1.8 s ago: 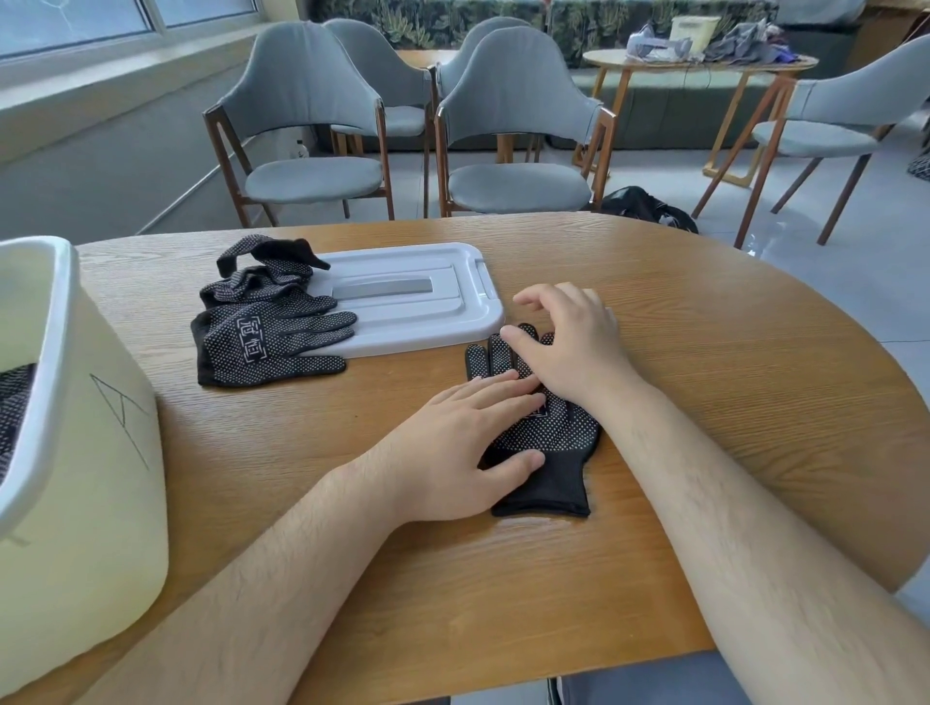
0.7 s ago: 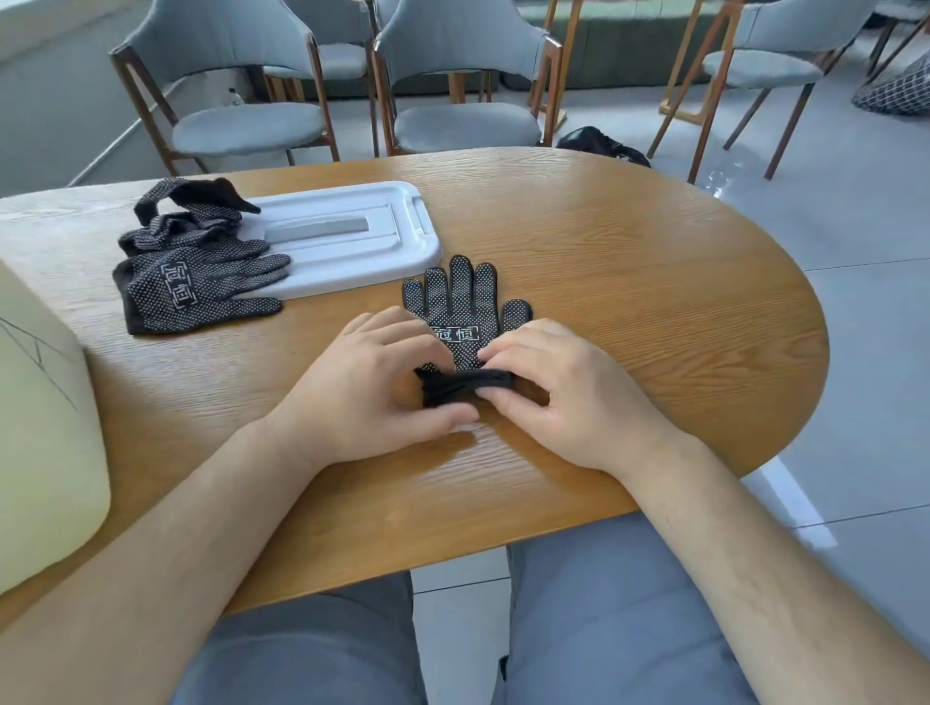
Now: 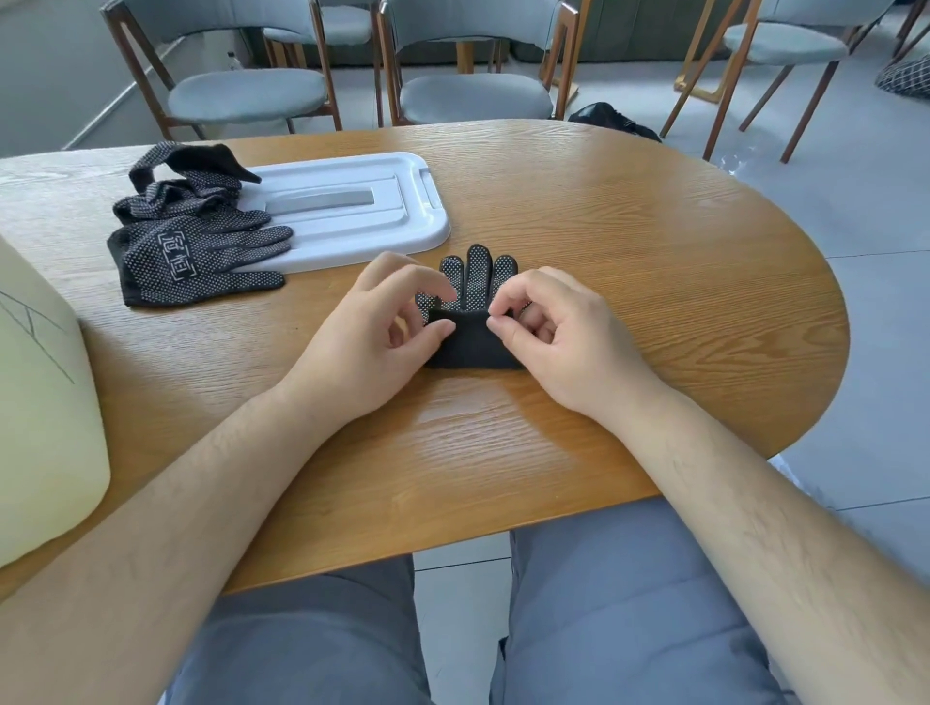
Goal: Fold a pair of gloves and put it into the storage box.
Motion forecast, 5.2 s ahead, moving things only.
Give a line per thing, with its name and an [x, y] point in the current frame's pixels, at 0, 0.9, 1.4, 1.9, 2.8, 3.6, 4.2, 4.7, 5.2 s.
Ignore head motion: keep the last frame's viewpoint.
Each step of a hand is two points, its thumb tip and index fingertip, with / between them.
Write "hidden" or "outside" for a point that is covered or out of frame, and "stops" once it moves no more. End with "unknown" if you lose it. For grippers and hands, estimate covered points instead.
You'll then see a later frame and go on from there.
stacked pair of black dotted gloves: [474, 320] [478, 327] [470, 326] [474, 314] [467, 285] [412, 144] hidden outside outside
left hand: [445, 324]/[450, 303] [438, 327]/[448, 304] [457, 358]/[448, 314] [440, 296]/[441, 278] [434, 304]/[373, 245] [385, 170]/[372, 150] outside outside outside
right hand: [497, 320]/[495, 313] [508, 328]/[499, 299] [508, 340]/[496, 303] [509, 298]/[502, 297] [484, 268]/[491, 286] [429, 144]/[442, 179] outside outside outside

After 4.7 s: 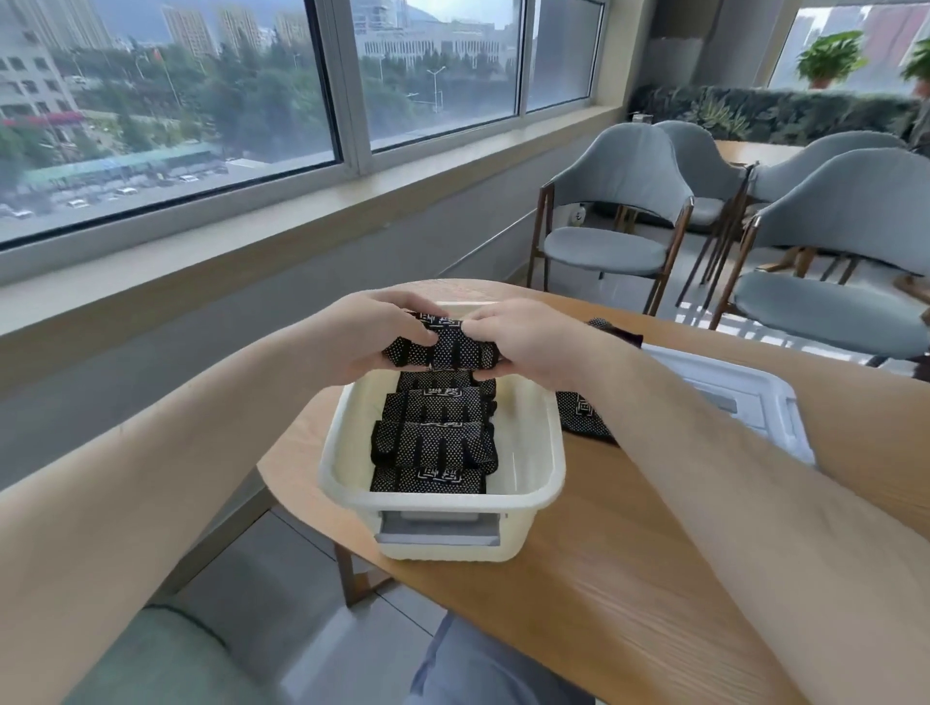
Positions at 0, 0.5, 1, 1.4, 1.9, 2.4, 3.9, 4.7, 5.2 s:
stacked pair of black dotted gloves: [442, 343] [430, 446] [425, 473] [431, 473] [465, 483] stops
black dotted glove: [607, 337] [607, 337] [607, 337] [607, 337] [607, 337] [607, 337] [630, 376] [721, 370] [865, 525]
black dotted glove: [584, 416] [584, 416] [584, 416] [584, 416] [584, 416] [590, 409] [734, 478] [839, 496] outside
left hand: [430, 345]/[445, 324] [427, 446]/[440, 421] [433, 469]/[423, 449] [421, 441]/[404, 433] [589, 334]/[597, 349] [595, 397]/[582, 369] [655, 410]/[640, 380] [744, 368]/[740, 359] [909, 496]/[917, 506]
right hand: [469, 338]/[457, 341] [456, 436]/[450, 419] [437, 461]/[452, 454] [433, 448]/[471, 422] [625, 345]/[618, 337] [602, 399]/[617, 380] [771, 441]/[760, 448] [892, 474]/[889, 480] outside

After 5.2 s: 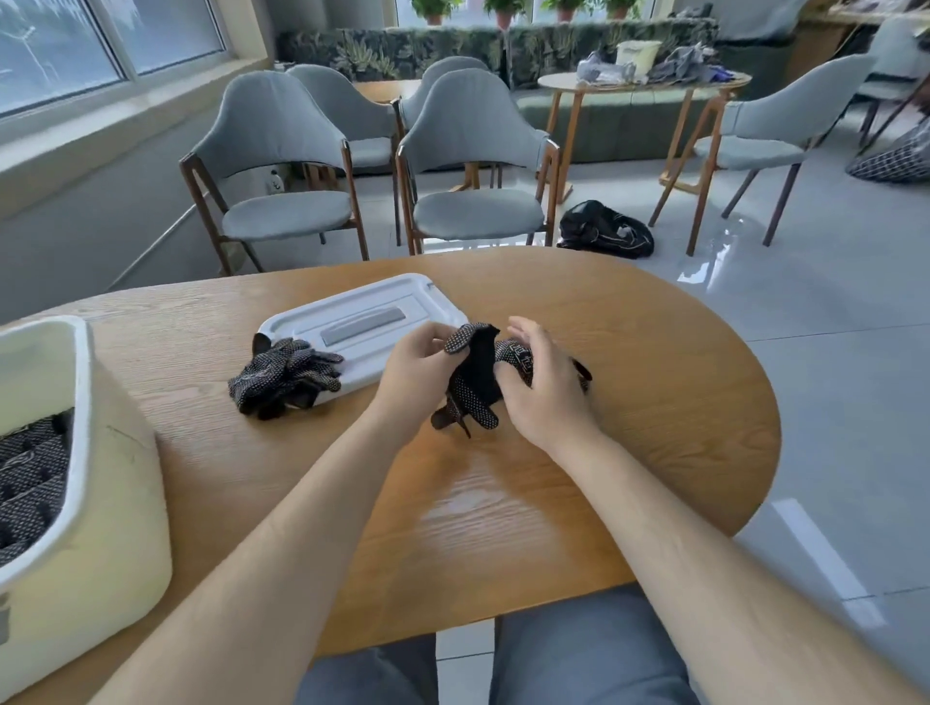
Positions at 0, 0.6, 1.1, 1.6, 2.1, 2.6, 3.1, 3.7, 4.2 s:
black dotted glove: [471, 375] [417, 362] [405, 379] [385, 296] [405, 460] [411, 481] stops
black dotted glove: [526, 363] [546, 375] [546, 375] [546, 375] [546, 375] [519, 365] [524, 351] [432, 336] [377, 350]
left hand: [466, 342]/[467, 348] [411, 376]/[424, 357] [391, 346]/[383, 347] [355, 303]/[351, 299] [385, 537]/[385, 533] [441, 383]/[453, 370] [467, 391]/[478, 370] [410, 255]/[407, 274] [385, 304]/[373, 309]
right hand: [502, 360]/[506, 324] [430, 312]/[431, 324] [416, 329]/[406, 330] [407, 307]/[398, 294] [430, 527]/[428, 519] [487, 403]/[480, 390] [499, 379]/[493, 381] [458, 265]/[461, 264] [411, 287]/[410, 286]

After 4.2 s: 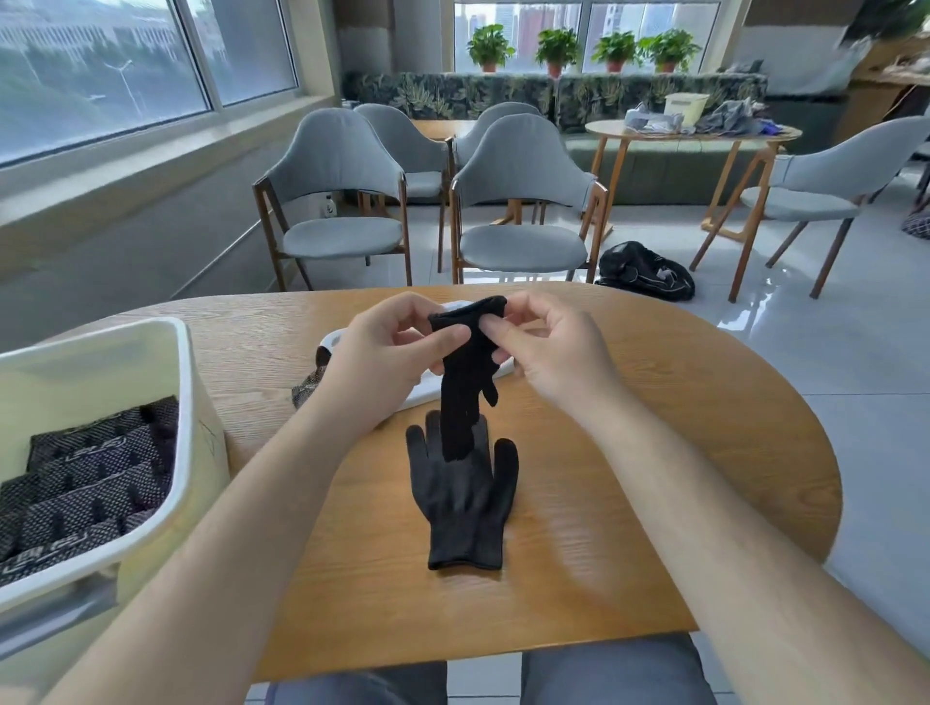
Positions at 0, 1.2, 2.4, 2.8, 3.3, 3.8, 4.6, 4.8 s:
black dotted glove: [464, 494] [464, 494] [464, 494] [464, 494] [464, 494] [464, 494] [465, 487] [470, 439]
black dotted glove: [468, 371] [574, 363] [537, 388] stops
black dotted glove: [310, 384] [373, 340] [495, 338] [458, 364] [458, 399] [456, 449] [463, 471] [470, 438]
black dotted glove: hidden [378, 374] hidden hidden hidden [400, 366] stops
left hand: [464, 328]/[451, 332] [355, 307]/[349, 313] [495, 363]/[487, 318] [452, 312]/[454, 309] [438, 328]/[434, 331] [439, 498]/[444, 481] [450, 516]/[445, 505] [454, 417]/[443, 427]
right hand: [486, 315]/[486, 314] [503, 365]/[502, 361] [473, 312]/[521, 307] [481, 325]/[483, 332] [479, 340]/[483, 338] [491, 488]/[488, 478] [477, 527]/[480, 504] [484, 409]/[492, 420]

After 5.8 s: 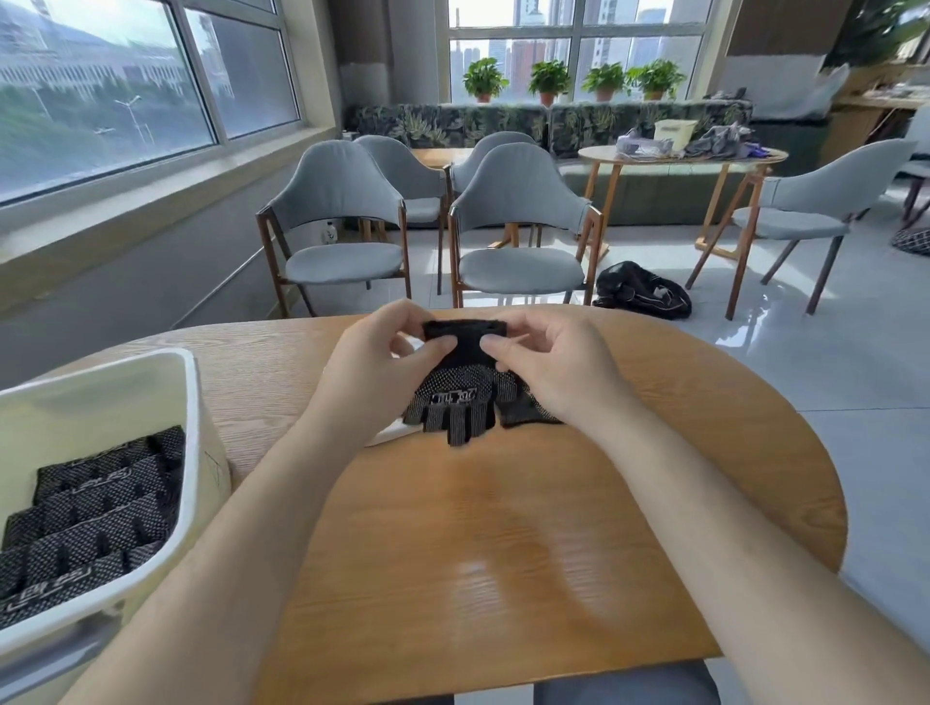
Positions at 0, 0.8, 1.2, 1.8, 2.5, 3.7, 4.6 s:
black dotted glove: [462, 384] [487, 516] [477, 518] stops
black dotted glove: [462, 381] [480, 493] [478, 491] [479, 486] [476, 486] [466, 509] [466, 503]
left hand: [449, 336]/[442, 335] [494, 513]/[496, 509] [498, 535]/[497, 504] [495, 535]/[496, 506] [491, 534]/[492, 509] [410, 495]/[406, 477] [441, 510]/[422, 464]
right hand: [487, 337]/[481, 334] [520, 460]/[523, 447] [504, 462]/[510, 450] [492, 429]/[492, 433] [475, 436]/[478, 436] [422, 458]/[426, 458] [438, 435]/[442, 438]

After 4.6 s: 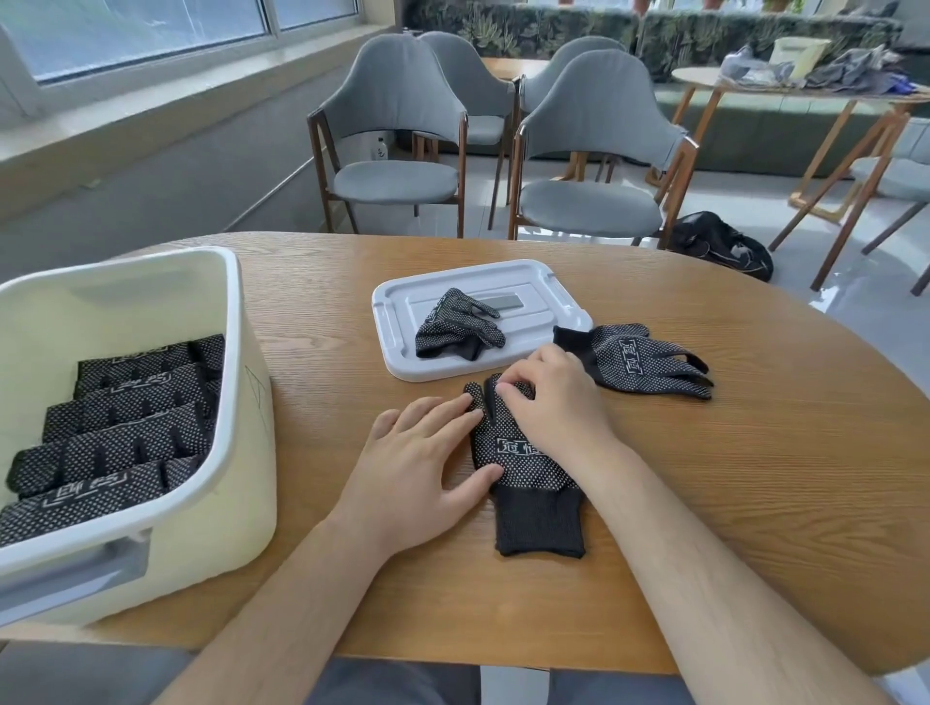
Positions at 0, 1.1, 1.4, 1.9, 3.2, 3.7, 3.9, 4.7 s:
black dotted glove: [529, 483] [529, 483] [529, 483] [529, 483] [531, 466] [526, 459] [533, 460] [527, 475]
left hand: [498, 464]/[478, 410] [523, 482]/[530, 424] [516, 484]/[514, 413] [542, 576]/[542, 501] [512, 483]/[512, 456] [529, 526]/[512, 473] [515, 494]/[507, 466] [523, 516]/[505, 454]
right hand: [498, 380]/[500, 384] [555, 360]/[558, 354] [574, 432]/[577, 419] [600, 455]/[589, 447] [558, 480]/[552, 454] [562, 515]/[549, 466] [571, 495]/[557, 473] [565, 508]/[549, 461]

